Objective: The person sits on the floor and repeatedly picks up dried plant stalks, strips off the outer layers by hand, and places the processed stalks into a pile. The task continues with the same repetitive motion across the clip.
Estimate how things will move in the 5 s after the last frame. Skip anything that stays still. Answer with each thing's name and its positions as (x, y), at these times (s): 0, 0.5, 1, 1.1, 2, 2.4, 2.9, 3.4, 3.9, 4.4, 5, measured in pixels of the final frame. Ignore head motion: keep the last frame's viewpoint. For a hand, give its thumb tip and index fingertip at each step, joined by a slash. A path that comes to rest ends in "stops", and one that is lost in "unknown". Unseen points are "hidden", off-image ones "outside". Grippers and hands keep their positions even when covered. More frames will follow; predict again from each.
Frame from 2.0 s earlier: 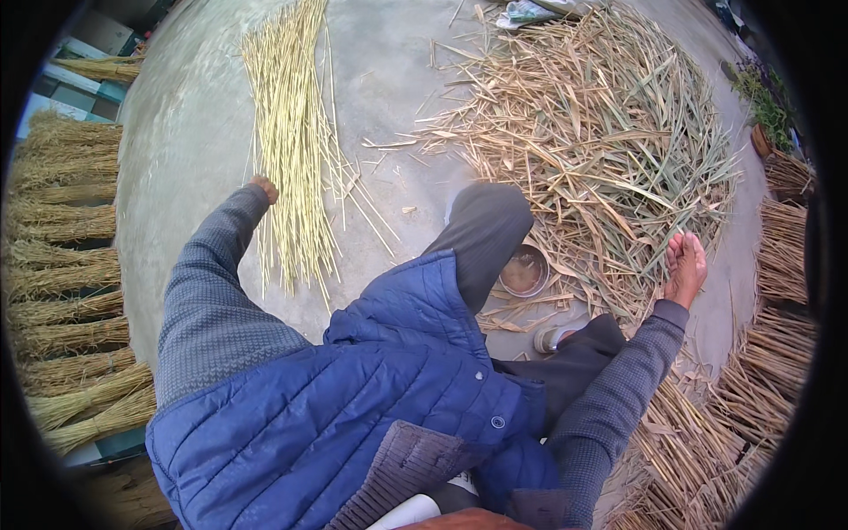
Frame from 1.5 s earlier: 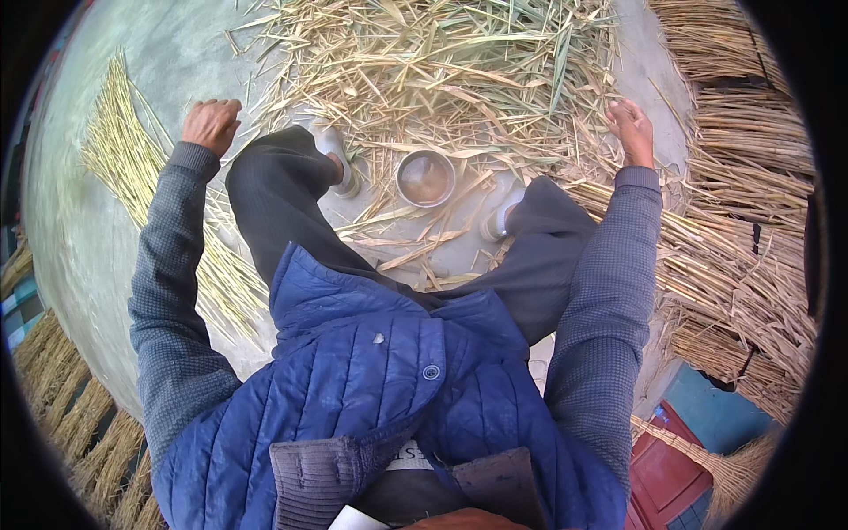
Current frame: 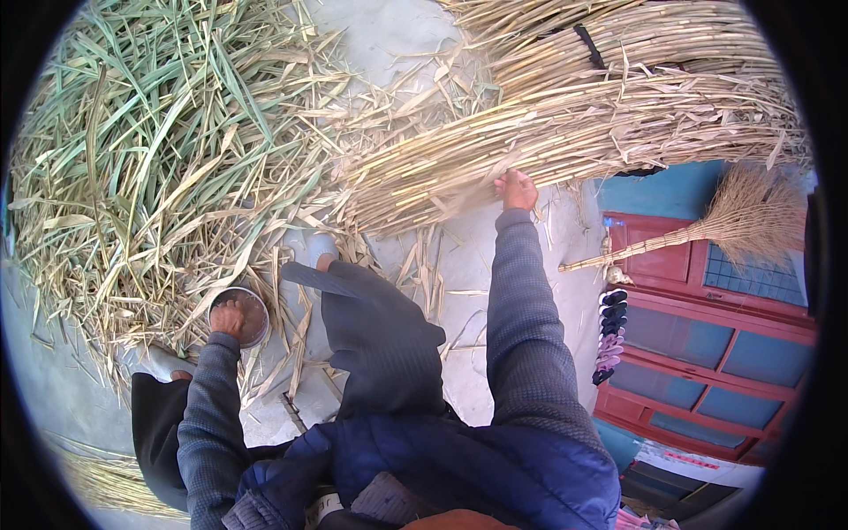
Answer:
long dried stalk with leaves: hidden hidden hidden (553, 100) (220, 181) (146, 220) (146, 202) (137, 207) (152, 186) (131, 196) (134, 178)
left hand: (238, 312)/(236, 309) (245, 319)/(244, 320) (232, 305)/(231, 306) (218, 299)/(217, 296) (134, 309)/(100, 280) (94, 306)/(88, 304) (54, 311)/(48, 313) (108, 284)/(95, 257) (22, 313)/(24, 317) (46, 321)/(57, 310) (95, 329)/(86, 335)
right hand: (511, 168)/(510, 171) (499, 128)/(503, 133) (513, 108)/(516, 120) (529, 100)/(526, 105) (265, 140)/(275, 118) (166, 160)/(184, 153) (167, 151)/(190, 143) (179, 131)/(196, 128) (185, 123)/(201, 123) (168, 130)/(185, 128) (157, 133)/(173, 123)

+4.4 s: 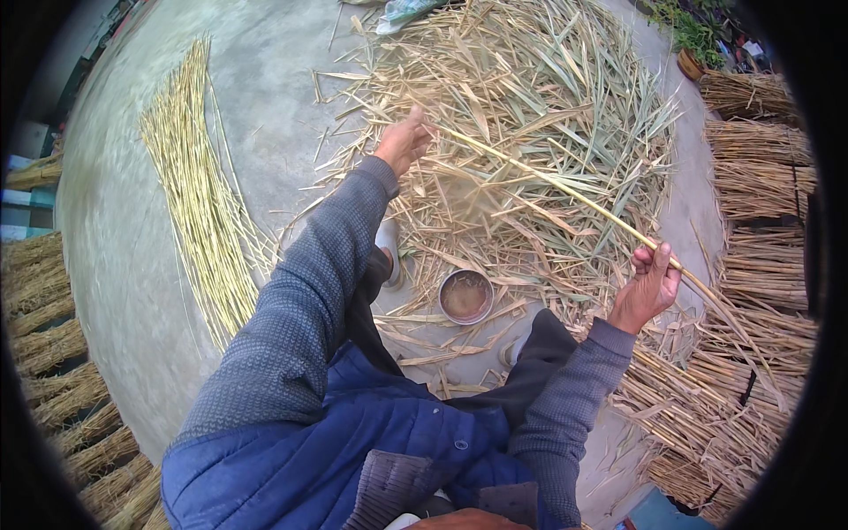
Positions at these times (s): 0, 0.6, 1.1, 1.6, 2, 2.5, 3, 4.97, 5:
long dried stalk with leaves: (616, 220) (626, 220) (635, 249) (622, 234) (613, 236) (597, 221) (591, 215) (582, 229) (581, 227)
left hand: (419, 110)/(429, 121) (442, 173)/(433, 164) (562, 208)/(566, 196) (541, 213)/(546, 190) (579, 222)/(586, 210) (504, 97)/(501, 92) (526, 193)/(525, 176) (478, 120)/(470, 118) (478, 121)/(472, 120)
right hand: (668, 246)/(662, 246) (662, 237)/(657, 235) (597, 217)/(593, 215) (647, 244)/(638, 239) (628, 238)/(617, 237) (628, 229)/(615, 236) (625, 225)/(612, 232) (617, 242)/(615, 236) (618, 241)/(615, 235)

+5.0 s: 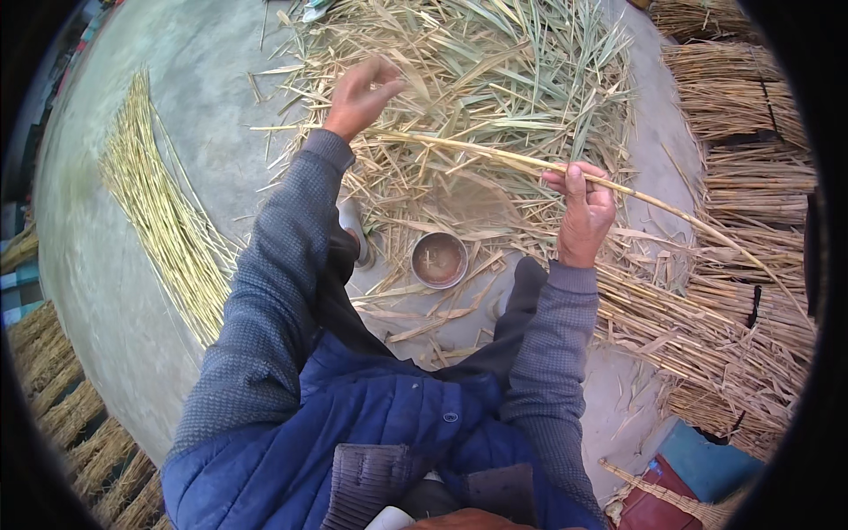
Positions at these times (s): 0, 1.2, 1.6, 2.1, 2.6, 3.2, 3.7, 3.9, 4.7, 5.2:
long dried stalk with leaves: (530, 162) (517, 157) (516, 164) (520, 160) (523, 161) (527, 159) (552, 148) (549, 150) (537, 146) (540, 153)
left hand: (401, 79)/(395, 80) (453, 130)/(448, 136) (423, 106)/(413, 106) (443, 145)/(435, 146) (437, 133)/(433, 131) (407, 99)/(402, 90) (399, 130)/(395, 123) (454, 152)/(458, 124) (469, 137)/(464, 122) (459, 131)/(450, 122)
right hand: (574, 169)/(571, 163) (556, 165)/(555, 158) (554, 171)/(553, 163) (555, 167)/(556, 159) (553, 167)/(552, 161) (546, 160)/(546, 156) (606, 158)/(601, 154) (594, 155)/(591, 153) (598, 155)/(585, 161) (593, 159)/(583, 166)

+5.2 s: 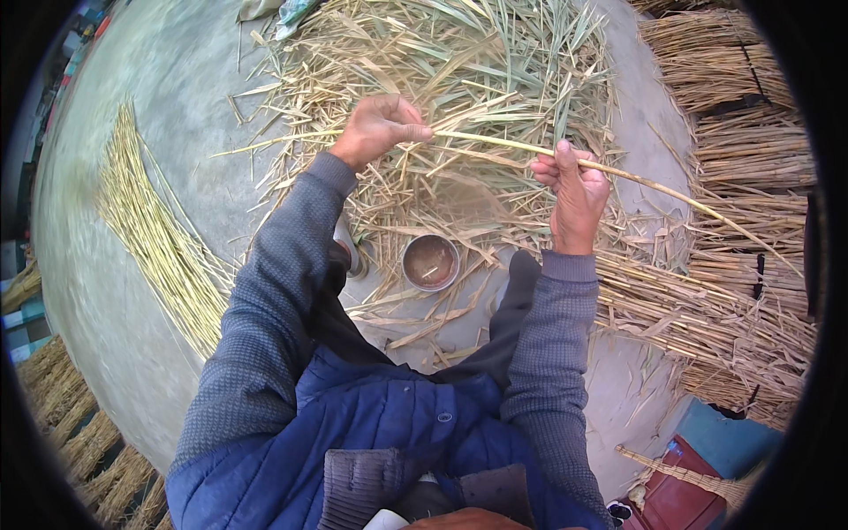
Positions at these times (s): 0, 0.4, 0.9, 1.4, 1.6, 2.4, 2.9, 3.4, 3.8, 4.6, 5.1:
long dried stalk with leaves: (510, 144) (495, 156) (489, 139) (524, 149) (511, 142) (512, 143) (515, 148) (505, 151) (498, 153) (489, 127) (506, 126)
left hand: (427, 132)/(417, 124) (359, 92)/(359, 87) (412, 132)/(409, 133) (470, 155)/(464, 139) (411, 137)/(404, 131) (477, 143)/(471, 132) (472, 104)/(469, 102) (486, 156)/(478, 147) (378, 74)/(365, 74) (399, 70)/(399, 69) (404, 118)/(396, 112)
right hand: (565, 144)/(557, 152) (568, 156)/(568, 151) (561, 151)/(562, 141) (517, 144)/(515, 138) (571, 145)/(567, 142) (557, 146)/(552, 145) (562, 147)/(551, 152) (551, 152)/(548, 148) (571, 159)/(568, 155) (581, 140)/(569, 146) (581, 139)/(576, 140)

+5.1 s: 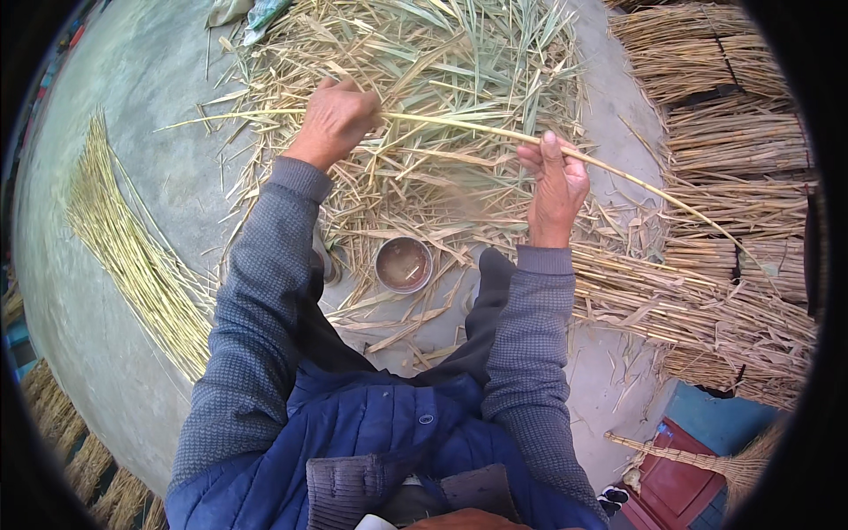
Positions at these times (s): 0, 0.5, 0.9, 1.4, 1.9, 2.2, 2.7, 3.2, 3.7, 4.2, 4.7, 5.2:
long dried stalk with leaves: (474, 126) (470, 132) (473, 130) (466, 129) (476, 137) (469, 133) (454, 127) (466, 133) (455, 126) (449, 133) stops
left hand: (371, 122)/(363, 116) (467, 145)/(459, 131) (470, 139)/(464, 128) (428, 132)/(420, 120) (402, 94)/(395, 95) (354, 90)/(348, 80) (402, 117)/(396, 117) (444, 136)/(436, 126) (449, 140)/(444, 127) (361, 73)/(347, 66) (416, 134)/(410, 120) (383, 129)/(378, 118)
right hand: (551, 136)/(546, 137) (517, 137)/(513, 135) (512, 135)/(512, 131) (539, 140)/(533, 144) (536, 146)/(534, 148) (546, 155)/(547, 152) (532, 153)/(537, 148) (499, 144)/(498, 137) (526, 142)/(521, 138) (530, 145)/(528, 143) (535, 139)/(532, 137) (546, 139)/(545, 138)

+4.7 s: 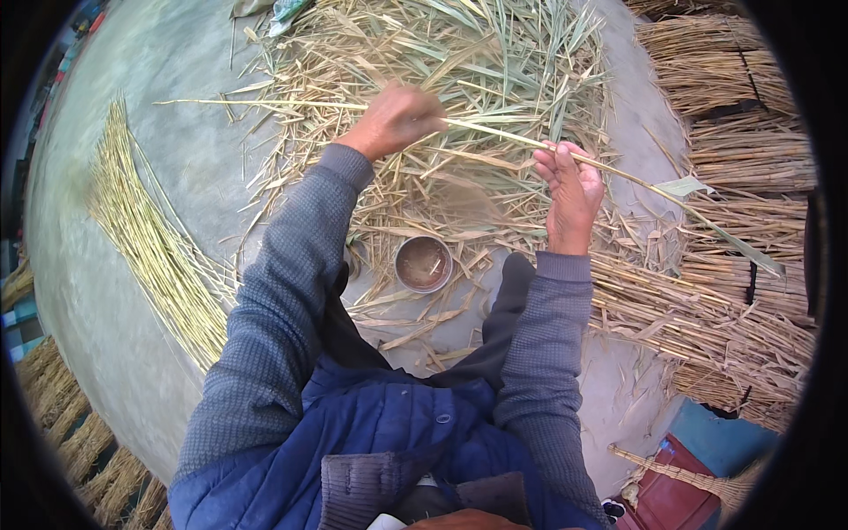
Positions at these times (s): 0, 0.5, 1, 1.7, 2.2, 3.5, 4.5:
long dried stalk with leaves: (474, 127) (475, 130) (479, 135) (476, 144) (462, 133) (477, 122) (471, 136)
left hand: (445, 134)/(439, 120) (412, 127)/(407, 116) (467, 134)/(456, 127) (348, 37)/(348, 40) (434, 112)/(420, 110) (481, 135)/(474, 121) (473, 130)/(464, 114)
right hand: (564, 146)/(561, 144) (575, 147)/(573, 145) (566, 151)/(559, 148) (569, 160)/(560, 156) (560, 152)/(555, 148) (556, 149)/(543, 146) (523, 148)/(521, 141)

